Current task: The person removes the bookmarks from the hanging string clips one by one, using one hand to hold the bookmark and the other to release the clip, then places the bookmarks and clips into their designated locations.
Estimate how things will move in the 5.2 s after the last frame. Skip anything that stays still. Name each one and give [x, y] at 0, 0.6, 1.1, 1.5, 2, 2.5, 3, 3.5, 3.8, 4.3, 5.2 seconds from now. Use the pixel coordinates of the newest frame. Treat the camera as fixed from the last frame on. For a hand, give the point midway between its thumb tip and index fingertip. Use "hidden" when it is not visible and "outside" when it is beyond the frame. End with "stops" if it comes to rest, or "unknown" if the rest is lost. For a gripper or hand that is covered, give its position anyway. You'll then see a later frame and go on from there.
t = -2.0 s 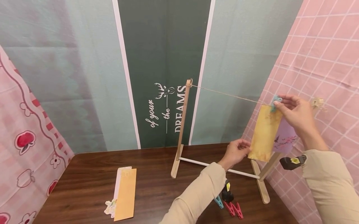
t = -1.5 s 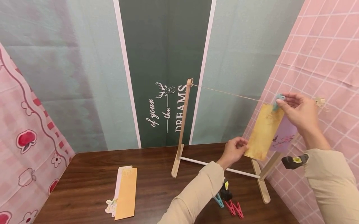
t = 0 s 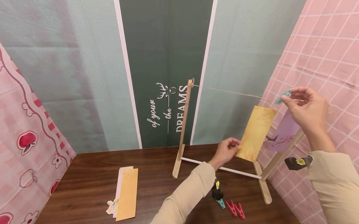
yellow bookmark: [256, 134] [248, 135] [242, 135] [239, 136] [236, 136] [231, 138] [228, 140] [221, 142] [215, 143] [205, 144] [188, 148]
teal clothespin: [283, 96] [281, 97] [279, 97] [279, 99] [279, 105] [278, 109] [277, 115] [275, 122] [274, 125] [275, 131] [271, 140]
left hand: [246, 148] [239, 148] [233, 148] [230, 150] [227, 150] [222, 152] [218, 155] [211, 158] [206, 159] [196, 160] [181, 166]
right hand: [292, 95] [290, 95] [287, 97] [288, 98] [286, 101] [285, 105] [283, 111] [281, 119] [280, 122] [280, 127] [278, 138]

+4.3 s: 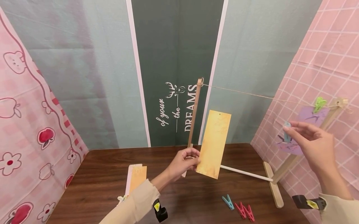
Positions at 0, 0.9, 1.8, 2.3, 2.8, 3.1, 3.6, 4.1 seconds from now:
yellow bookmark: [214, 144] [196, 148] [173, 151] [164, 155] [152, 160] [147, 165] [142, 171] [139, 179]
teal clothespin: [287, 132] [283, 141] [275, 156] [270, 164] [271, 177] [272, 181] [273, 190] [271, 195]
left hand: [205, 160] [189, 165] [166, 169] [158, 173] [147, 177] [141, 182] [136, 188] [133, 196]
right hand: [294, 129] [290, 140] [282, 155] [277, 165] [278, 177] [278, 181] [279, 189] [279, 195]

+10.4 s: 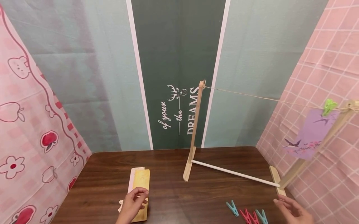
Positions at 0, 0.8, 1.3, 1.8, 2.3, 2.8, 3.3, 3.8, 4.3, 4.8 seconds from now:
left hand: [150, 195] [165, 186] [173, 178] [189, 173] [206, 168] [217, 161] [229, 157] [244, 158] [254, 156] [257, 154]
right hand: [282, 202] [286, 186] [294, 179] [307, 172] [320, 160] [320, 150] [326, 140] [336, 129] [340, 116] [348, 104]

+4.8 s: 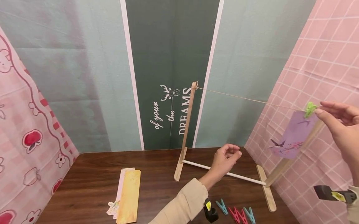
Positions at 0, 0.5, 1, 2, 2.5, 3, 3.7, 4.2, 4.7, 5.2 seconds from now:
purple bookmark with birds: [295, 135] [295, 135] [295, 135] [295, 135] [295, 135] [295, 135] [298, 140] stops
left hand: [246, 153] [251, 152] [255, 153] [266, 153] [268, 153] [275, 153] [280, 157] [282, 162] stops
right hand: [327, 107] [335, 99] [333, 101] [322, 103] [321, 105] [316, 104] stops

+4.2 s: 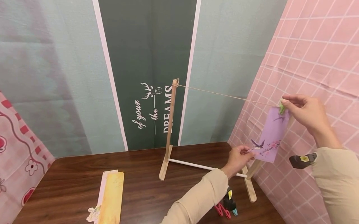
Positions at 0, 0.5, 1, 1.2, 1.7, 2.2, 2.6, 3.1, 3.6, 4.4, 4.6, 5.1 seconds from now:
purple bookmark with birds: [273, 134] [273, 135] [273, 135] [272, 134] [271, 133] [268, 134] [265, 135] [261, 138] [255, 139] [246, 137] [247, 139] [239, 142]
green clothespin: [282, 108] [282, 107] [282, 107] [282, 107] [286, 100] [286, 97] [288, 98] [290, 100] [288, 104] [284, 113] [283, 116] [281, 121]
left hand: [260, 155] [260, 155] [259, 154] [258, 153] [256, 153] [252, 153] [249, 154] [245, 155] [239, 156] [230, 155] [230, 157] [223, 161]
right hand: [290, 100] [287, 101] [288, 100] [289, 100] [294, 93] [294, 92] [297, 93] [301, 93] [298, 97] [295, 106] [295, 107] [290, 114]

